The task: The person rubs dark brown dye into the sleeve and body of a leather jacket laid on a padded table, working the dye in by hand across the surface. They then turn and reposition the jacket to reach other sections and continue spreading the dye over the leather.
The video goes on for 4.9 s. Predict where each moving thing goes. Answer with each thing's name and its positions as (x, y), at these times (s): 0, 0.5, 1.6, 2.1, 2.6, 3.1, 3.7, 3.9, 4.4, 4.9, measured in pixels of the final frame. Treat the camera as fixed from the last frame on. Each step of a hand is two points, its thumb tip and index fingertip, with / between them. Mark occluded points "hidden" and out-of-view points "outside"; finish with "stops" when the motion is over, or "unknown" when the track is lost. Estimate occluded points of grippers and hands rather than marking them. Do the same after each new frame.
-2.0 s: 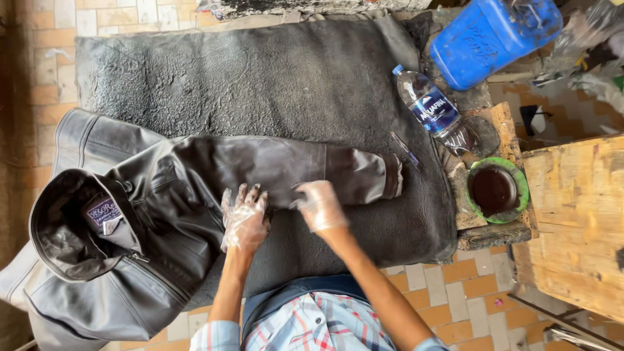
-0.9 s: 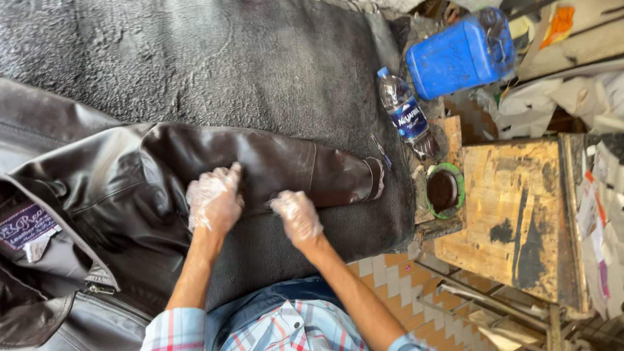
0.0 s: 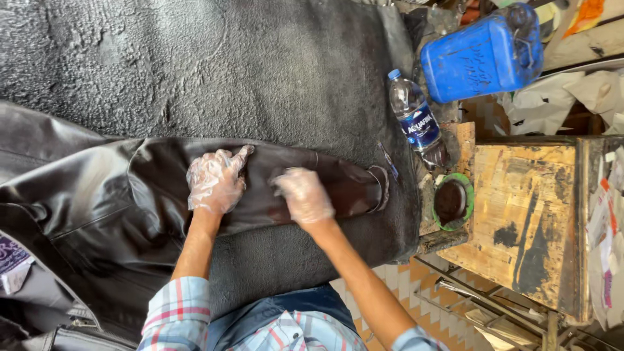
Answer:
dark brown leather jacket: (122, 214) (125, 211) (122, 216) (115, 216) (127, 226) (130, 234) (119, 231) (110, 227) (131, 227) (110, 225)
small dye-soaked pad: (279, 189) (274, 166) (298, 165) (284, 163) (263, 151) (209, 146) (151, 133) (163, 124) (146, 136) (154, 138)
left hand: (240, 178)/(247, 148) (239, 179)/(246, 147) (235, 197)/(244, 161) (204, 196)/(202, 162) (132, 176)/(117, 149) (128, 165)/(121, 149) (105, 165)/(98, 148) (106, 163)/(99, 151) (118, 152)/(113, 147) (106, 131)/(101, 132)
right hand: (304, 189)/(296, 182) (300, 174)/(292, 166) (308, 169)/(304, 159) (291, 168)/(279, 163) (271, 151)/(256, 146) (218, 140)/(200, 138) (167, 125)/(145, 125) (165, 126)/(143, 127) (164, 134)/(139, 131) (168, 148)/(147, 140)

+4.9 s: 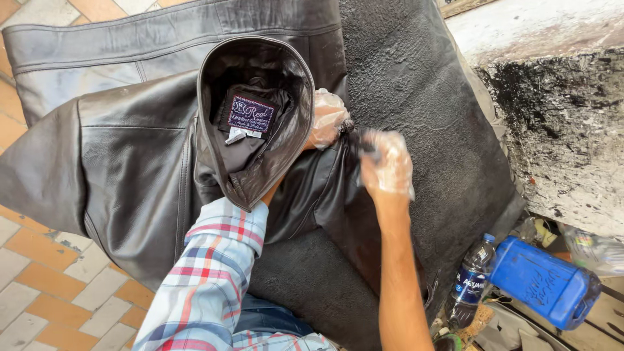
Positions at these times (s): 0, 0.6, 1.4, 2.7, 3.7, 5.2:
dark brown leather jacket: (273, 161) (267, 158) (261, 166) (248, 164) (259, 168) (269, 162)
small dye-soaked pad: (365, 145) (339, 174) (367, 175) (351, 203) (346, 253) (359, 246)
left hand: (349, 115)/(347, 112) (349, 120)/(336, 119) (303, 155)/(311, 130) (289, 178)/(310, 160) (313, 151)/(298, 152) (316, 148)/(300, 145)
right hand: (364, 158)/(360, 143) (336, 174)/(334, 159) (359, 184)/(366, 170) (348, 213)/(356, 198) (351, 247)/(352, 234) (358, 248)/(360, 239)

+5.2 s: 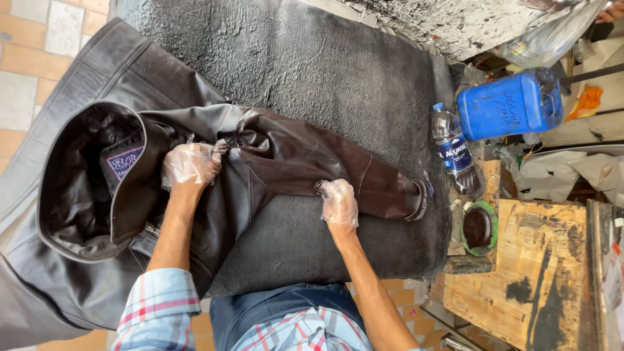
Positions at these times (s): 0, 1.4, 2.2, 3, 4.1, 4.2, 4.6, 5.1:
dark brown leather jacket: (200, 180) (225, 167) (227, 173) (230, 169) (257, 172) (280, 171) (280, 171) (313, 188)
small dye-soaked pad: (321, 189) (397, 219) hidden (342, 182) (446, 219) (448, 223) (416, 191) (421, 197)
left hand: (225, 143)/(216, 150) (208, 144)/(194, 151) (196, 159)/(182, 171) (207, 156)/(201, 159) (224, 170)/(221, 164) (262, 180)/(261, 169) (368, 251)/(362, 240) (409, 240)/(403, 227)
right hand: (322, 191)/(316, 183) (391, 219)/(392, 211) (394, 207)/(390, 205) (358, 188)/(355, 185) (439, 225)/(443, 215) (444, 229)/(447, 218) (419, 196)/(421, 184) (425, 204)/(424, 191)

